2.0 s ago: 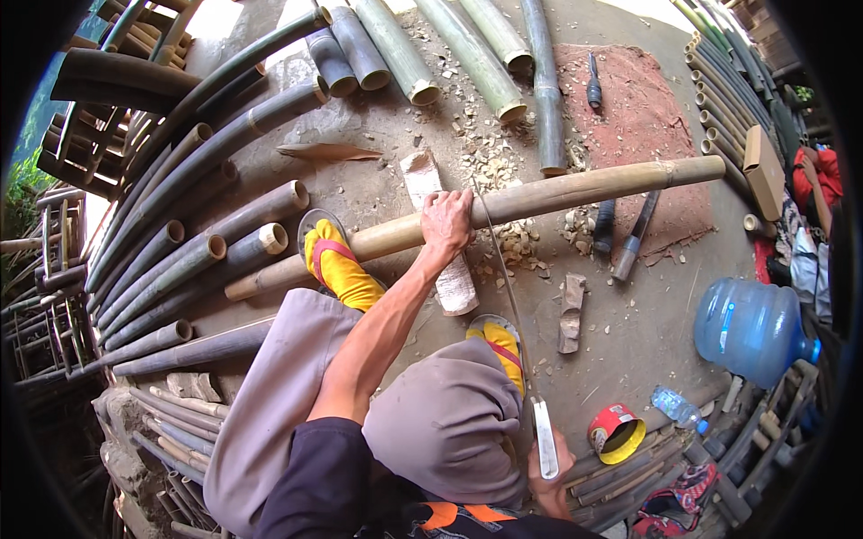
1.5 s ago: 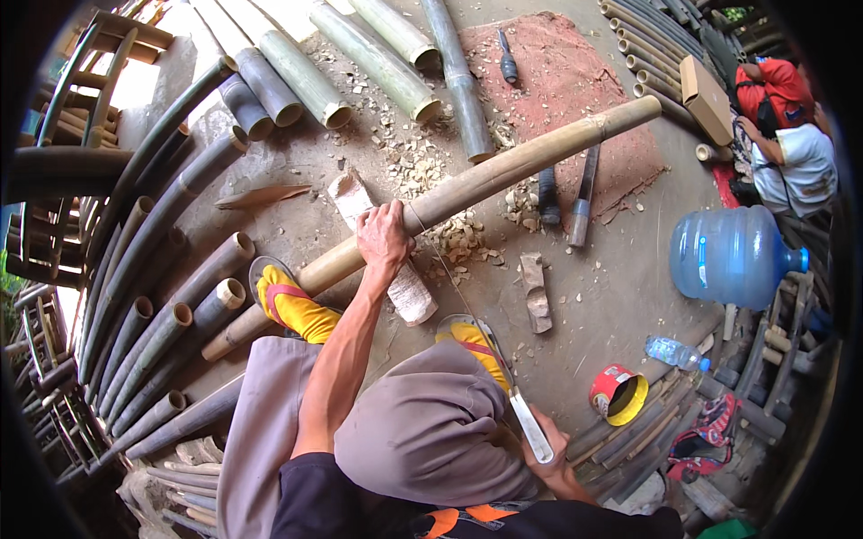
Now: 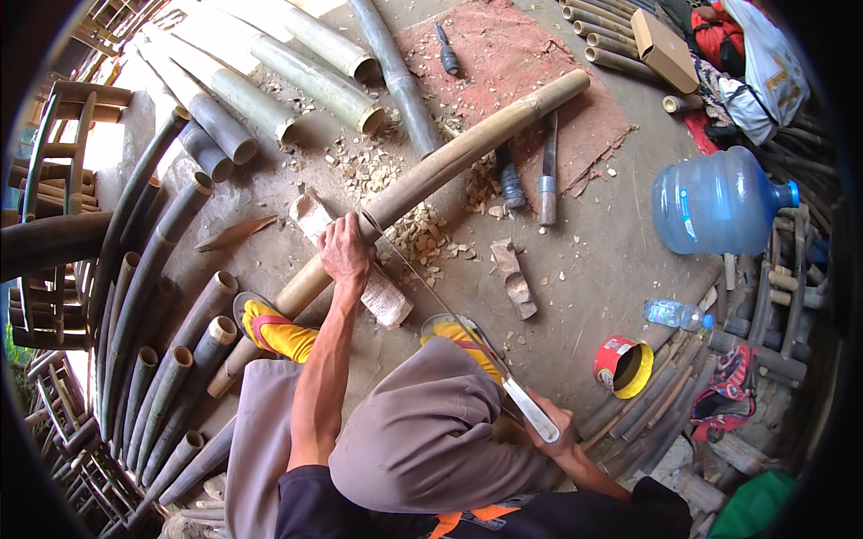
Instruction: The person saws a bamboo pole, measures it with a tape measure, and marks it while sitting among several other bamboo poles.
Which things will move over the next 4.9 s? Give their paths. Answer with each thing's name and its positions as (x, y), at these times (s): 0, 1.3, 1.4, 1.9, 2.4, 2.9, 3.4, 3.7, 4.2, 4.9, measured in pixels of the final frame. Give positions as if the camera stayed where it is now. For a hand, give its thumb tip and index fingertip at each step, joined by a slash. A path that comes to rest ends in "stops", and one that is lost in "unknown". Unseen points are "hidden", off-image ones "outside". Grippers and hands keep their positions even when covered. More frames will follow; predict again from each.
tan bamboo pole section with splintered end: (479, 141) (493, 121) (463, 102) (452, 80) stops
tan bamboo pole section: (297, 295) (303, 293) (303, 293) (303, 293) (303, 293) (302, 292) (331, 284) stops
hand saw with white handle: (479, 344) (599, 297) (598, 296) (586, 285) (581, 268) (561, 264) stops
black and orange tape measure: hidden hidden hidden hidden hidden (295, 347) (310, 345) (355, 325) (397, 315) (422, 267)
left hand: (366, 244)/(355, 219) (460, 224)/(454, 225) (458, 201)/(453, 203) (407, 168)/(398, 151) (255, 361)/(247, 336) (285, 302)/(307, 296) (321, 346)/(296, 335) (337, 314)/(349, 310) (370, 331)/(368, 311) (220, 391)/(220, 390)
right hand: (527, 419)/(531, 388) (575, 364)/(590, 351) (573, 363)/(588, 350) (547, 371)/(566, 342) (528, 344)/(533, 316) (454, 275)/(433, 248) (424, 272)/(401, 252) (399, 330)/(367, 300) (389, 328)/(385, 305) (407, 256)/(408, 249)

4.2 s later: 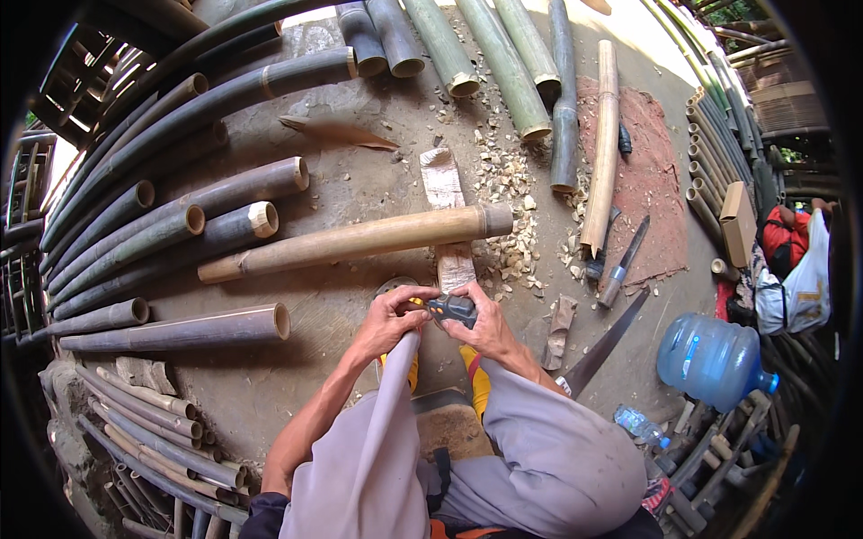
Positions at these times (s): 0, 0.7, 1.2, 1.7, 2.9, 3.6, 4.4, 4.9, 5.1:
tan bamboo pole section: (357, 240) (357, 240) (357, 240) (357, 240) (363, 227) (191, 471) (201, 504) (171, 468) (171, 468)
black and orange tape measure: (454, 310) (499, 280) (560, 235) (547, 229) (502, 302) hidden hidden (498, 306) (496, 311)
left hand: (430, 313)/(433, 291) (191, 278)/(191, 276) (200, 270)/(200, 269) (194, 272)/(194, 271) (418, 244)/(422, 230) (204, 450)/(205, 461) (237, 471)/(228, 481) (211, 452)/(219, 449) (192, 445)/(199, 443)
right hand: (447, 320)/(452, 295) (502, 264)/(499, 258) (571, 217)/(568, 215) (562, 209)/(559, 213) (535, 285)/(549, 265) (527, 294)/(527, 276) (524, 301)/(525, 285) (512, 314)/(512, 300) (503, 314)/(502, 299)

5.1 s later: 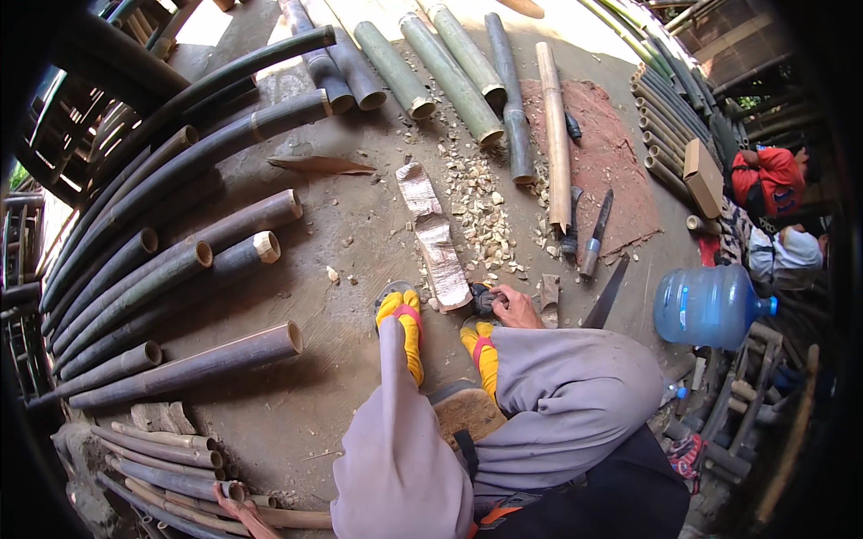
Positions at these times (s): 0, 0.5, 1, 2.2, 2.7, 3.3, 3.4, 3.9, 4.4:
black and orange tape measure: (488, 302) (483, 301) (483, 301) (489, 299) (503, 296) (456, 297) (454, 298) (479, 261) (545, 200)
dark grey bamboo pole: (182, 482) (246, 163) (500, 255) (335, 129) (377, 254) stops
left hand: (215, 479)/(222, 478) (273, 390)/(258, 355) (352, 322)/(354, 284) (358, 132)/(348, 109) (364, 247)/(362, 251) (436, 302)/(434, 299) (410, 303)/(406, 302) (211, 302)/(213, 303) (214, 301)/(208, 301)
right hand: (495, 303)/(492, 291) (492, 251)/(488, 239) (535, 238)/(521, 236) (482, 310)/(486, 284) (503, 298)/(498, 276) (450, 315)/(444, 285) (449, 315)/(444, 286) (467, 271)/(472, 247) (544, 201)/(549, 185)

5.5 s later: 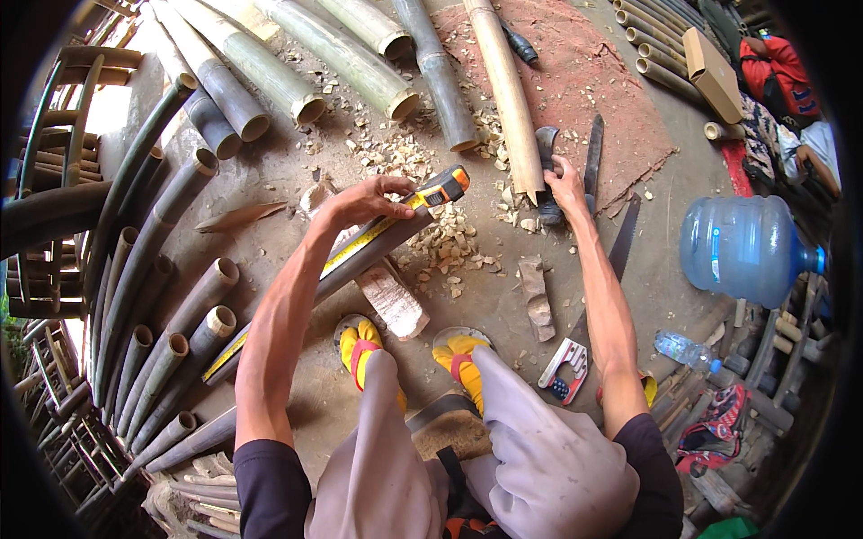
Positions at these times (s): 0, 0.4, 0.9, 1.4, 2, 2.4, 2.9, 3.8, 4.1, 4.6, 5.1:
hand saw with white handle: (583, 330) (583, 330) (583, 330) (583, 330) (583, 330) (583, 330) (583, 330) (583, 330) (583, 330) (598, 318) (624, 345)
black and orange tape measure: (446, 185) (445, 187) (442, 187) (441, 186) (440, 187) (408, 151) (385, 179) (557, 354) (616, 380) (595, 374) (595, 374)
dark grey bamboo pole: (337, 274) (337, 274) (337, 274) (337, 274) (337, 274) (337, 274) (337, 274) (337, 274) (306, 273) (306, 277) (313, 277)
curved knife with black wrapped handle: (547, 178) (555, 188) (458, 259) (439, 250) (533, 272) (620, 174) (600, 174) (611, 193) stops
left hand: (416, 217)/(419, 202) (413, 221)/(417, 203) (409, 222)/(414, 204) (409, 222)/(412, 205) (410, 216)/(412, 207) (383, 167)/(387, 178) (345, 188)/(337, 198) (530, 314)/(530, 298) (412, 224)/(387, 184) (400, 234)/(381, 208) (398, 220)/(384, 217)
right hand: (544, 170)/(556, 154) (551, 187)/(557, 174) (460, 283)/(459, 256) (443, 273)/(445, 251) (522, 270)/(529, 253) (610, 180)/(628, 161) (591, 176)/(605, 148) (543, 360)/(557, 337) (604, 379)/(618, 374) (544, 381)/(554, 367) (579, 407)/(591, 396)

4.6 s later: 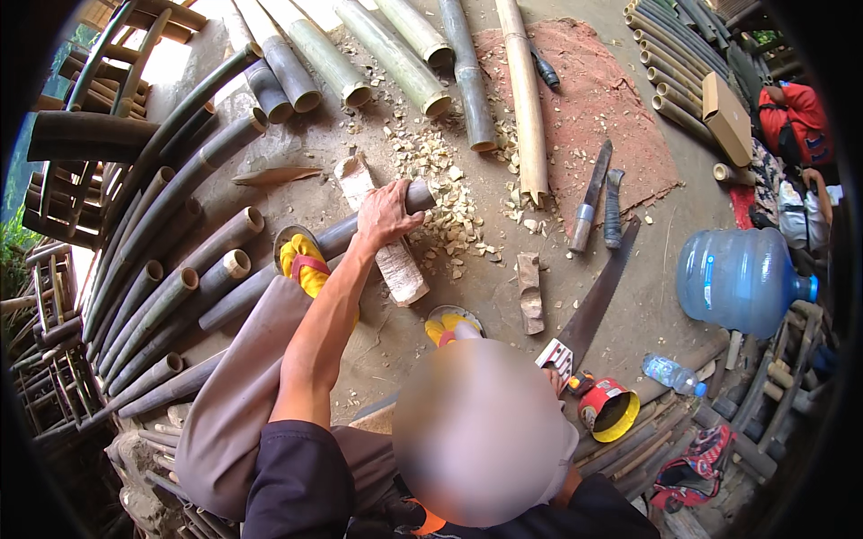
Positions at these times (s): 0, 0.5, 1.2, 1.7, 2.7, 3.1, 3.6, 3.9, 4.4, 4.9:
hand saw with white handle: (588, 317) (594, 277) (478, 309) (461, 274) (442, 229) (455, 259) (441, 217) (478, 324) (482, 313) (483, 328)
right hand: (530, 386)/(542, 373) (559, 393)/(572, 385) (502, 391)/(515, 360) (502, 371)/(506, 350) (471, 309)/(475, 277) (485, 325)/(489, 302) (470, 295)/(473, 271) (515, 409)/(519, 385) (517, 412)/(524, 386) (510, 400)/(518, 377)

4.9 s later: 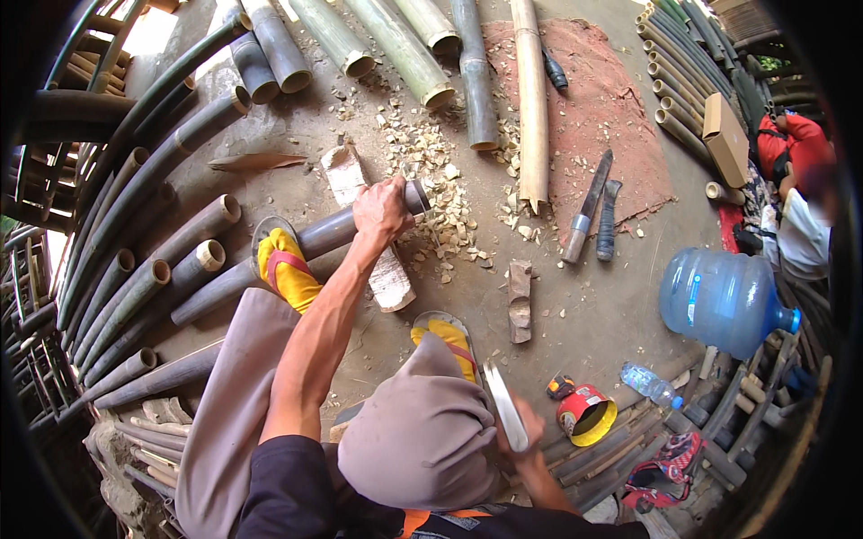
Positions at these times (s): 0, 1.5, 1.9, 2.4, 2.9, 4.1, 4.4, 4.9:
hand saw with white handle: (479, 344) (440, 244) (471, 315) (453, 280) (452, 280) (450, 274) (452, 275) (459, 283)
right hand: (499, 410)/(508, 388) (469, 340)/(480, 308) (490, 383)/(502, 356) (479, 364)/(491, 335) (476, 359)/(488, 331) (476, 365)/(487, 338) (475, 350)/(484, 322) (477, 353)/(485, 329)

